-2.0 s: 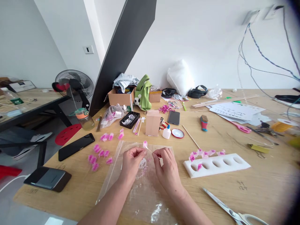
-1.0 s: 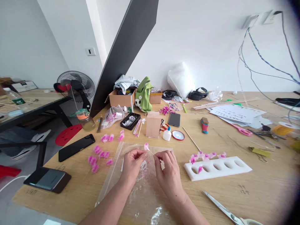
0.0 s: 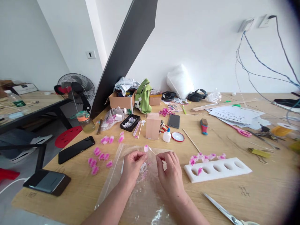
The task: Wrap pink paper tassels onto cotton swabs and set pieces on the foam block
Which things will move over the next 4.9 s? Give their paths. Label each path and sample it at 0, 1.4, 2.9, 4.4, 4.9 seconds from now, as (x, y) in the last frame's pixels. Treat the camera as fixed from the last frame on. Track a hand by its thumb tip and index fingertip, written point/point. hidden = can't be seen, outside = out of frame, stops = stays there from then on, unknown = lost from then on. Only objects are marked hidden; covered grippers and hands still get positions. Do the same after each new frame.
pink paper petal on thin stem: (146, 148) (146, 149) (148, 149) (135, 141) (140, 144)
cotton swab: (154, 153) (155, 153) (154, 154) (147, 178) (148, 180)
left hand: (149, 155)/(148, 156) (149, 155)/(148, 156) (151, 155)/(149, 158) (139, 147)/(137, 148) (143, 151)/(142, 151)
right hand: (160, 158)/(158, 161) (161, 158)/(159, 160) (160, 159)/(157, 161) (154, 178)/(152, 181) (150, 161)/(150, 166)

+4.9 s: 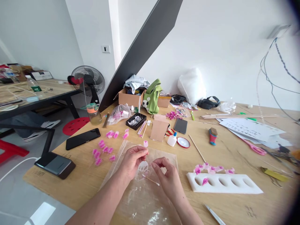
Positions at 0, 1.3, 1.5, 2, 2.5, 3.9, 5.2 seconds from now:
pink paper petal on thin stem: (146, 144) (148, 146) (148, 146) (149, 147) (152, 147) (150, 147) (150, 147)
left hand: (149, 151)/(147, 151) (152, 153)/(150, 153) (152, 153)/(150, 153) (154, 154)/(151, 155) (153, 155)/(152, 154) (154, 155)/(150, 158) (154, 155)/(151, 159)
right hand: (153, 162)/(153, 167) (149, 155)/(148, 161) (149, 155)/(148, 161) (151, 156)/(149, 161) (152, 155)/(150, 160) (152, 158)/(150, 163) (152, 158)/(150, 164)

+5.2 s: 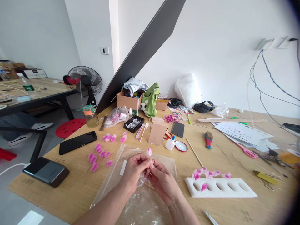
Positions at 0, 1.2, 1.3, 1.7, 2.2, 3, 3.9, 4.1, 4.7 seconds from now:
right hand: (151, 164)/(150, 169) (148, 163)/(147, 170) (148, 163)/(147, 169) (149, 162)/(147, 167) (149, 161)/(148, 166) (153, 160)/(151, 163) (151, 161)/(148, 166) stops

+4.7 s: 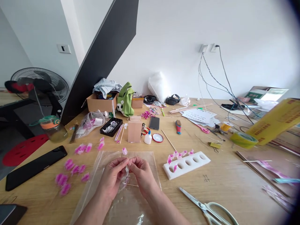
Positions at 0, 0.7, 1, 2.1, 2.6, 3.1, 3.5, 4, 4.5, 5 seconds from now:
pink paper petal on thin stem: (125, 151) (129, 154) (130, 155) (130, 153) (132, 152) (133, 152) (134, 152) (178, 144) (205, 144) (197, 147)
left hand: (130, 160)/(128, 161) (134, 161)/(132, 166) (134, 160)/(132, 168) (133, 162)/(132, 167) (135, 164)/(132, 164) (134, 165)/(131, 163) (134, 165)/(131, 162) (138, 167)/(133, 164) (137, 166)/(133, 164) (136, 165)/(132, 164)
right hand: (127, 161)/(128, 166) (129, 161)/(130, 162) (130, 161)/(131, 164) (129, 159)/(131, 163) (131, 160)/(132, 162) (130, 159)/(132, 162) (130, 160)/(133, 162) (175, 152)/(173, 155) (201, 145)/(203, 150) (196, 151)/(195, 151)

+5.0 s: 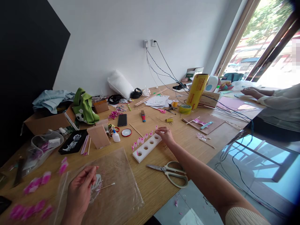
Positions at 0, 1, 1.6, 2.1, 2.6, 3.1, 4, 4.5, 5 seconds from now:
left hand: (97, 168)/(97, 169) (97, 169)/(98, 170) (97, 169)/(98, 168) (98, 168)/(99, 170) (98, 168)/(99, 170) (98, 168)/(99, 170) (101, 169)/(101, 169) (121, 174)/(115, 159) (137, 165)/(127, 146)

